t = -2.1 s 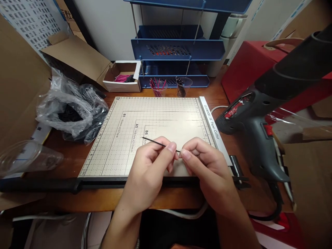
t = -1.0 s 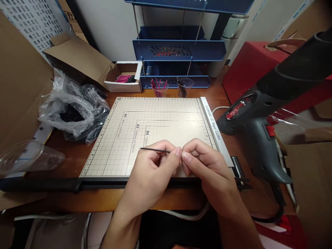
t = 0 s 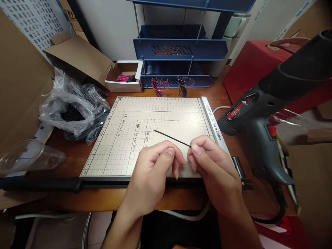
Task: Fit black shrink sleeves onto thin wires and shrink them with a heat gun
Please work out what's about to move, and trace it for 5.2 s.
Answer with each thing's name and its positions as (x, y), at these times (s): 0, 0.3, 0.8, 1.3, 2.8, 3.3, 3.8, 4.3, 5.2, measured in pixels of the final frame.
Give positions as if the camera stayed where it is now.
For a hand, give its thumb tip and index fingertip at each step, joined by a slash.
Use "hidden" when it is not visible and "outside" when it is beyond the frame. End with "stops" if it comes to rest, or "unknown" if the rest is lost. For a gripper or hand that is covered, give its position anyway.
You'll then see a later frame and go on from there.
thin black wire: (173, 138) (174, 137) (168, 144) (167, 148) (171, 145) (159, 146) (159, 146) (154, 151) (154, 155)
left hand: (174, 144)/(184, 169) (170, 137)/(181, 167) (175, 140)/(178, 164) (172, 139)/(169, 168) (151, 126)/(147, 164) (174, 143)/(164, 170) (175, 141)/(170, 171) (177, 145)/(174, 170) (182, 147)/(182, 171)
right hand: (191, 142)/(192, 162) (191, 142)/(192, 160) (187, 146)/(189, 165) (186, 148)/(189, 166) (190, 145)/(194, 165) (182, 151)/(181, 164) (184, 147)/(182, 159) (180, 148)/(184, 157) (184, 150)/(182, 168)

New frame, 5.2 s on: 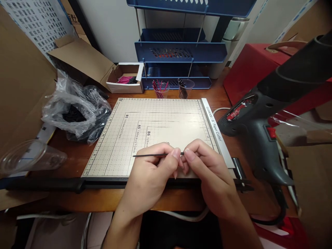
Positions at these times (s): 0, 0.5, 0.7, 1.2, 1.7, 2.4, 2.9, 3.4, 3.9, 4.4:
thin black wire: (155, 155) (157, 156) (157, 157) (161, 153) (165, 143) (163, 146) stops
short black shrink sleeve: (183, 154) (184, 155) (185, 154) (186, 153) (183, 144) (179, 147) stops
left hand: (182, 148)/(182, 171) (184, 149)/(184, 171) (185, 150)/(184, 170) (178, 143)/(172, 168) (111, 143)/(129, 165) (185, 173)/(174, 144) (183, 171)/(176, 145) (183, 171)/(176, 145) (182, 170)/(176, 145) (179, 171)/(178, 146)
right hand: (184, 150)/(182, 168) (185, 149)/(186, 172) (186, 150)/(186, 172) (189, 147)/(190, 169) (188, 143)/(185, 157) (189, 141)/(184, 126) (180, 144)/(180, 127) (188, 143)/(182, 128) stops

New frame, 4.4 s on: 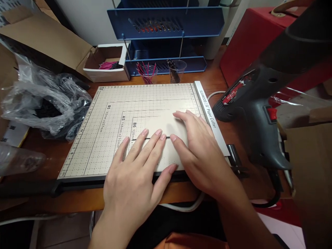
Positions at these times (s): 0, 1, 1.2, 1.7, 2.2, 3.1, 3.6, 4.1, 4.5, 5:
left hand: (169, 163)/(167, 137) (168, 162)/(166, 135) (171, 163)/(167, 137) (168, 163)/(168, 137) (168, 164)/(169, 138) (168, 164)/(170, 138) (168, 164)/(171, 136) (129, 154)/(127, 129) (138, 150)/(138, 136) (157, 139)/(159, 140)
right hand: (177, 134)/(172, 115) (182, 137)/(171, 130) (182, 141)/(170, 130) (182, 145)/(169, 130) (182, 145)/(170, 132) (183, 145)/(171, 134) (181, 138)/(171, 133) stops

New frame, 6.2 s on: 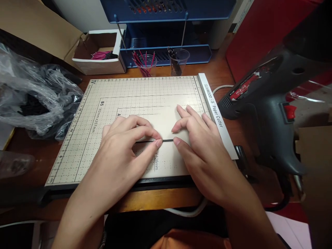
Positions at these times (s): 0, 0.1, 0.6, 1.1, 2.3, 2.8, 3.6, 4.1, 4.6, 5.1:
left hand: (158, 139)/(160, 144) (158, 139)/(161, 144) (156, 139)/(160, 143) (157, 140)/(160, 144) (149, 137)/(150, 140) (159, 140)/(159, 140) (162, 140)/(157, 143) stops
right hand: (182, 140)/(172, 136) (182, 140)/(172, 136) (183, 142)/(172, 135) (182, 141)/(172, 136) (260, 134)/(285, 105) (183, 137)/(188, 123) (184, 136)/(183, 118) (176, 136)/(178, 118) (179, 134)/(183, 113) (183, 136)/(184, 115)

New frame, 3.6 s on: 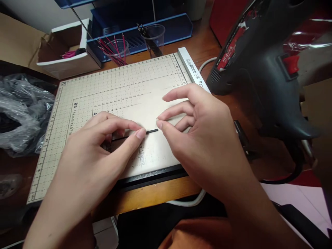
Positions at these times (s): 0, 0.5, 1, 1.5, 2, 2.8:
right hand: (168, 123)/(164, 103) (158, 125)/(158, 104) (161, 122)/(162, 96) (167, 123)/(165, 99) (166, 124)/(166, 97) (171, 122)/(176, 85)

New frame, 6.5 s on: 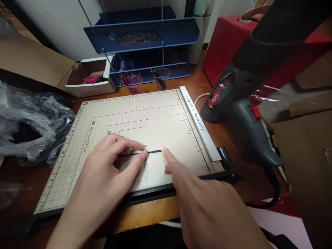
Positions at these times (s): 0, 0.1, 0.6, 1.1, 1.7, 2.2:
left hand: (146, 152)/(144, 153) (144, 153)/(143, 153) (143, 155)/(145, 158) (144, 154)/(144, 156) (142, 151)/(141, 153) (126, 140)/(128, 139)
right hand: (184, 184)/(167, 170) (180, 181)/(167, 164) (236, 131)/(256, 105) (232, 131)/(249, 108) (230, 131)/(247, 108) (243, 53)/(201, 74)

